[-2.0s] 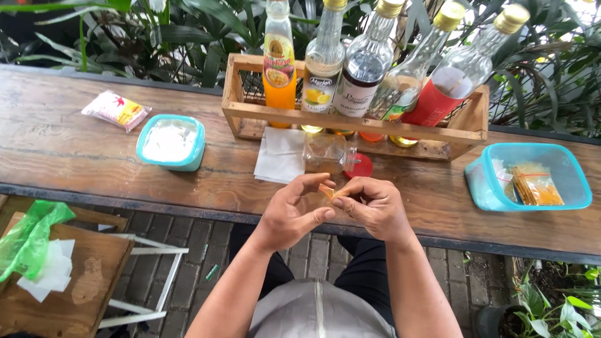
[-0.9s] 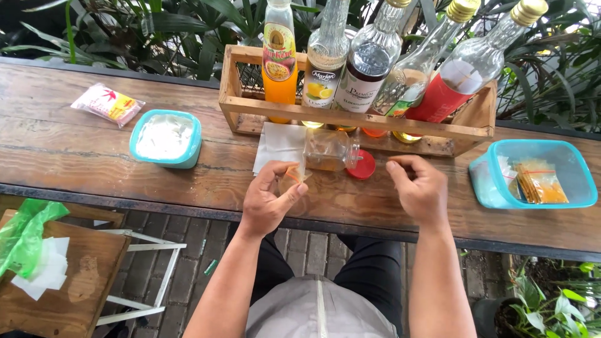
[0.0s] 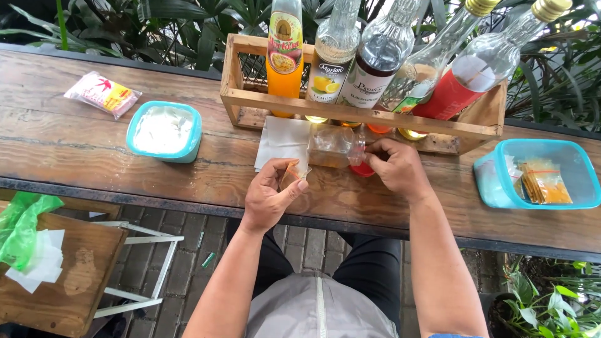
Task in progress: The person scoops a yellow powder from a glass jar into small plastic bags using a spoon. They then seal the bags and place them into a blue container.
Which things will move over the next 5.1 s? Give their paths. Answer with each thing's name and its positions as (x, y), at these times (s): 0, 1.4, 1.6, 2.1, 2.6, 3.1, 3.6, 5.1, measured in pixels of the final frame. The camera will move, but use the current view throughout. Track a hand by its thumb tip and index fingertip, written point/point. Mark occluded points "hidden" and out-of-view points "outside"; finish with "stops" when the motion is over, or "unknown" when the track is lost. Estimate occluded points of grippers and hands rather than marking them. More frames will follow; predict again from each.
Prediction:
small clear plastic zip bag: (294, 175) (296, 175) (296, 175) (297, 175) (296, 175) (301, 179) (309, 182) (301, 181)
metal spoon: (355, 154) (352, 152) (353, 148) (355, 146) (359, 146) (379, 149) (414, 158) (330, 175)
left hand: (305, 182)/(296, 160) (308, 184)/(299, 161) (307, 184)/(299, 160) (308, 184)/(299, 160) (307, 184)/(300, 162) (314, 187)/(305, 163) (319, 194)/(311, 171) (316, 190)/(303, 166)
right hand: (365, 155)/(363, 152) (362, 151)/(360, 155) (366, 149)/(364, 152) (372, 141)/(370, 145) (374, 136)/(375, 142) (402, 141)/(402, 146) (446, 155)/(446, 160) (342, 174)/(344, 178)

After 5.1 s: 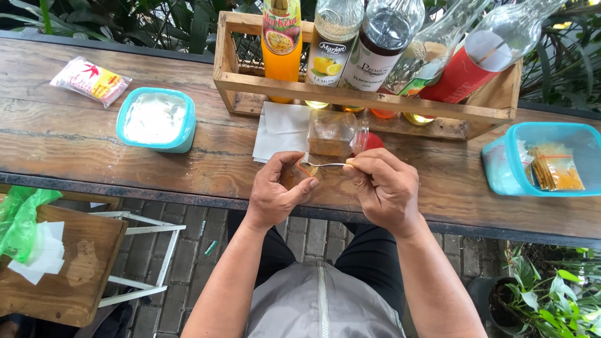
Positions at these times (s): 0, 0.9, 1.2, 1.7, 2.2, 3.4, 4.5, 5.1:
metal spoon: (331, 165) (397, 136) (360, 131) (357, 131) (356, 138) (365, 142) (358, 135) (371, 135)
left hand: (317, 181)/(303, 156) (305, 175)/(294, 149) (309, 177)/(298, 149) (315, 180)/(305, 151) stops
right hand: (344, 165)/(346, 168) (429, 137)/(427, 143) (375, 126)/(376, 131) (365, 134)/(364, 139) (363, 139)/(365, 142) (381, 138)/(382, 141) (364, 130)/(366, 134) (393, 129)/(395, 135)

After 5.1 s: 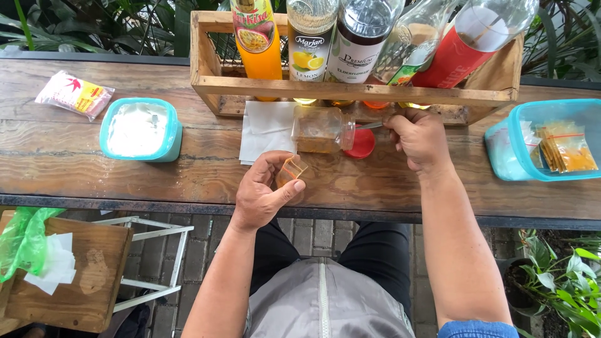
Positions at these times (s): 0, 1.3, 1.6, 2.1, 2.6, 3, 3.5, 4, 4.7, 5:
small clear plastic zip bag: (290, 172) (295, 172) (294, 172) (294, 171) (292, 171) (291, 176) (282, 172) (288, 176) (310, 181) (315, 180)
metal spoon: (364, 127) (370, 130) (365, 131) (364, 130) (364, 131) (363, 130) (369, 130) (376, 132) (411, 137) (377, 157)
left hand: (304, 183)/(291, 154) (307, 183)/(295, 157) (307, 183)/(295, 158) (306, 182)/(294, 158) (306, 181)/(293, 159) (303, 182)/(291, 164) (296, 177)/(284, 157) (300, 180)/(288, 161) (327, 191)/(315, 166) (334, 187)/(320, 163)
right hand: (387, 119)/(389, 125) (391, 122)/(394, 129) (387, 122)/(389, 129) (386, 123)/(388, 129) (386, 123)/(386, 129) (386, 122)/(386, 129) (393, 123)/(396, 130) (403, 124)/(406, 131) (450, 129)/(448, 136) (412, 142)/(409, 147)

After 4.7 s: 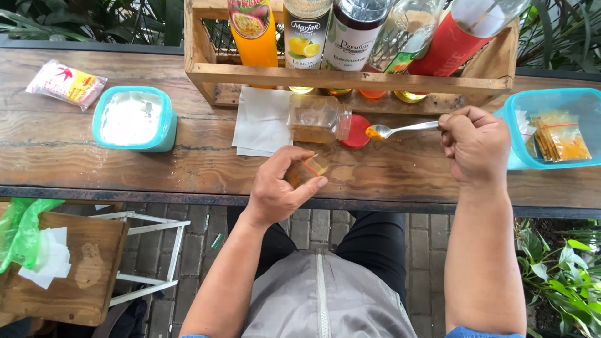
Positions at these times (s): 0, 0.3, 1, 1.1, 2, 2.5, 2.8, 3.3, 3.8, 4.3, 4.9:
small clear plastic zip bag: (306, 171) (311, 170) (305, 170) (306, 170) (295, 168) (241, 141) (247, 147) (268, 153) (278, 157) stops
metal spoon: (407, 128) (373, 147) (335, 165) (336, 165) (402, 128) (356, 120) (350, 117) (341, 118) (338, 124) (339, 128) (352, 121)
left hand: (324, 180)/(311, 156) (330, 177)/(317, 152) (326, 174)/(313, 150) (326, 174)/(311, 151) (309, 176)/(297, 154) (242, 139)/(242, 127) (250, 146)/(247, 133) (279, 162)/(272, 140) (290, 168)/(283, 145) stops
right hand: (446, 119)/(444, 126) (408, 131)/(405, 137) (354, 165)/(355, 169) (358, 166)/(358, 169) (440, 129)/(439, 136) (377, 115)/(374, 122) (374, 114)/(370, 119) (355, 121)/(357, 124) (348, 126)/(349, 130) (349, 130)/(350, 135) (369, 113)/(371, 121)

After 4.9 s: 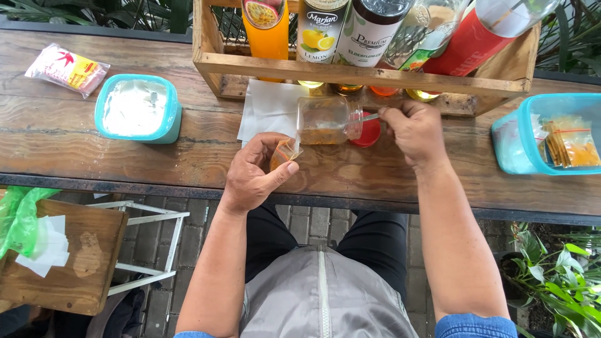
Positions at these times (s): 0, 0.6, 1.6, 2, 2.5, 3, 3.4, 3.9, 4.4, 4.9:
small clear plastic zip bag: (285, 155) (324, 167) (324, 167) (320, 166) (318, 164) (301, 149) (302, 149) (304, 150) (304, 150) (294, 149)
metal spoon: (362, 118) (404, 123) (359, 152) (354, 160) (390, 139) (380, 116) (361, 114) (352, 125) (352, 130) (351, 122)
left hand: (298, 165)/(290, 141) (341, 179)/(329, 150) (343, 179)/(329, 150) (338, 177)/(325, 149) (334, 176)/(321, 148) (310, 157)/(302, 136) (311, 158)/(301, 135) (314, 162)/(304, 140) (314, 162)/(305, 140) (304, 156)/(294, 136)
right hand: (380, 111)/(382, 119) (437, 115)/(436, 120) (382, 140)/(379, 151) (376, 161)/(375, 167) (429, 136)/(426, 142) (403, 116)/(402, 119) (375, 121)/(376, 118) (369, 125)/(368, 127) (371, 125)/(369, 130) (368, 114)/(362, 119)

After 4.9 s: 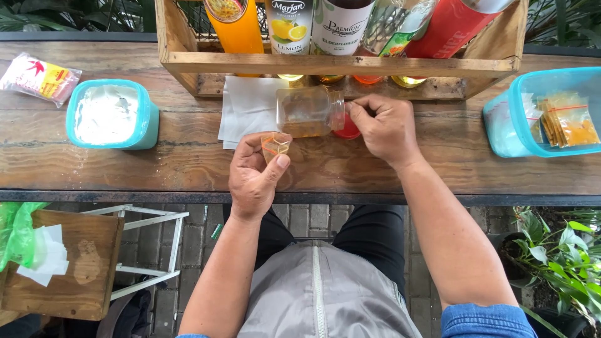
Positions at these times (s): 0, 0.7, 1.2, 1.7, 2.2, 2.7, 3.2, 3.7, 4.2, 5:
small clear plastic zip bag: (275, 147) (279, 147) (283, 149) (300, 161) (306, 163) (300, 162) (296, 160) (297, 159) (275, 152) (233, 131)
metal spoon: (335, 115) (330, 118) (342, 114) (380, 110) (392, 126) (332, 144) (326, 153) (337, 146) (398, 110) (343, 103)
left hand: (286, 155)/(275, 134) (290, 156)/(278, 135) (294, 157)/(284, 134) (317, 172)/(303, 144) (323, 175)/(311, 150) (318, 173)/(305, 144) (313, 169)/(299, 141) (312, 170)/(299, 141) (272, 153)/(286, 137) (251, 133)/(247, 113)
right hand: (352, 105)/(346, 112) (340, 117)/(340, 123) (357, 104)/(360, 111) (410, 98)/(409, 103) (431, 105)/(432, 115) (358, 132)/(354, 141) (350, 152)/(352, 154) (366, 145)/(365, 149) (437, 108)/(433, 119) (360, 99)/(356, 106)

